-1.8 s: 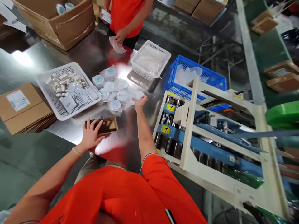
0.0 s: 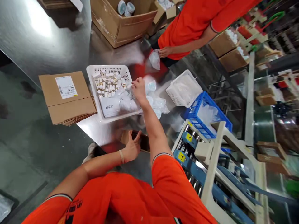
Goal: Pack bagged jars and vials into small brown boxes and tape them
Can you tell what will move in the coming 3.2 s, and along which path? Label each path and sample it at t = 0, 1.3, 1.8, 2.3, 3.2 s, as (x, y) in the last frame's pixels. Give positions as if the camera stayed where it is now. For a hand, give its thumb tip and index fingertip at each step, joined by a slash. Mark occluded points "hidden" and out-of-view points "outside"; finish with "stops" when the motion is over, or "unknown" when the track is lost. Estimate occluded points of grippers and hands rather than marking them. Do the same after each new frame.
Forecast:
small brown cardboard box: (136, 141) (140, 141) (136, 139) (137, 137) (157, 140)
white printed sachet: hidden (157, 119) (146, 128) (137, 136) hidden
small white and gold vial: (129, 86) (143, 144) hidden hidden hidden
left hand: (140, 152)/(144, 146) (133, 135)/(132, 134) (127, 130)/(124, 126) (137, 139)/(132, 137) (160, 148)/(153, 134)
right hand: (133, 88)/(131, 88) (164, 122)/(164, 125) unknown

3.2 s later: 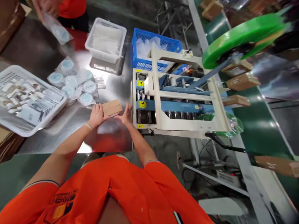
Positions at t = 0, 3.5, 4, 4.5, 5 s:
small brown cardboard box: hidden (93, 117) (69, 130) (71, 129) (70, 127)
bagged jar with pale blue lid: (86, 99) (86, 99) (86, 99) (83, 101) (105, 100)
left hand: (113, 112)/(105, 106) (96, 112)/(84, 106) (75, 134)/(60, 122) (77, 135)/(65, 120) (79, 131)/(62, 120)
right hand: (116, 117)/(121, 106) (94, 129)/(100, 113) (89, 111)/(91, 114) (80, 102)/(83, 98) (104, 102)/(105, 102)

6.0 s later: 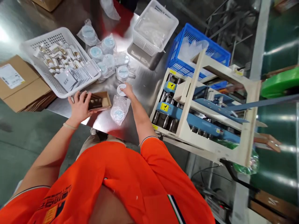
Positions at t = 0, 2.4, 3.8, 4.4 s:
small brown cardboard box: (97, 101) (99, 102) (101, 101) (104, 100)
left hand: (102, 111)/(91, 92) (104, 110)/(94, 94) (101, 108)/(103, 99) (105, 108)/(109, 103)

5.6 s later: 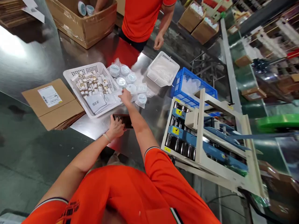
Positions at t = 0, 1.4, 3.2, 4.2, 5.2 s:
left hand: (124, 129)/(123, 127) (127, 130)/(124, 125) (123, 124)/(118, 124) (130, 127)/(125, 114) (183, 131)/(186, 120)

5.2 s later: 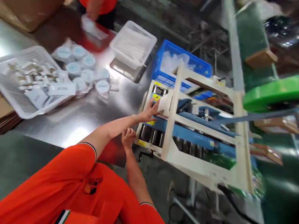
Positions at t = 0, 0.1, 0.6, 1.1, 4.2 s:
small brown cardboard box: (5, 109) (5, 109) outside (7, 105) (82, 117)
bagged jar with pale blue lid: (103, 87) (103, 87) (103, 87) (103, 87) (93, 105)
left hand: (155, 119)/(159, 106) (126, 116)/(130, 108) outside (8, 138)/outside (79, 127)/(71, 111)
right hand: (124, 132)/(125, 127) (124, 131)/(126, 125) (15, 110)/(18, 106) (20, 106)/(20, 107) (88, 116)/(89, 112)

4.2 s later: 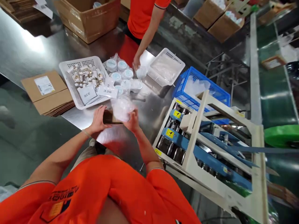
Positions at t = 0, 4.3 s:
white printed sachet: (107, 91) (118, 115)
left hand: (112, 125)/(108, 110) (119, 121)/(117, 117)

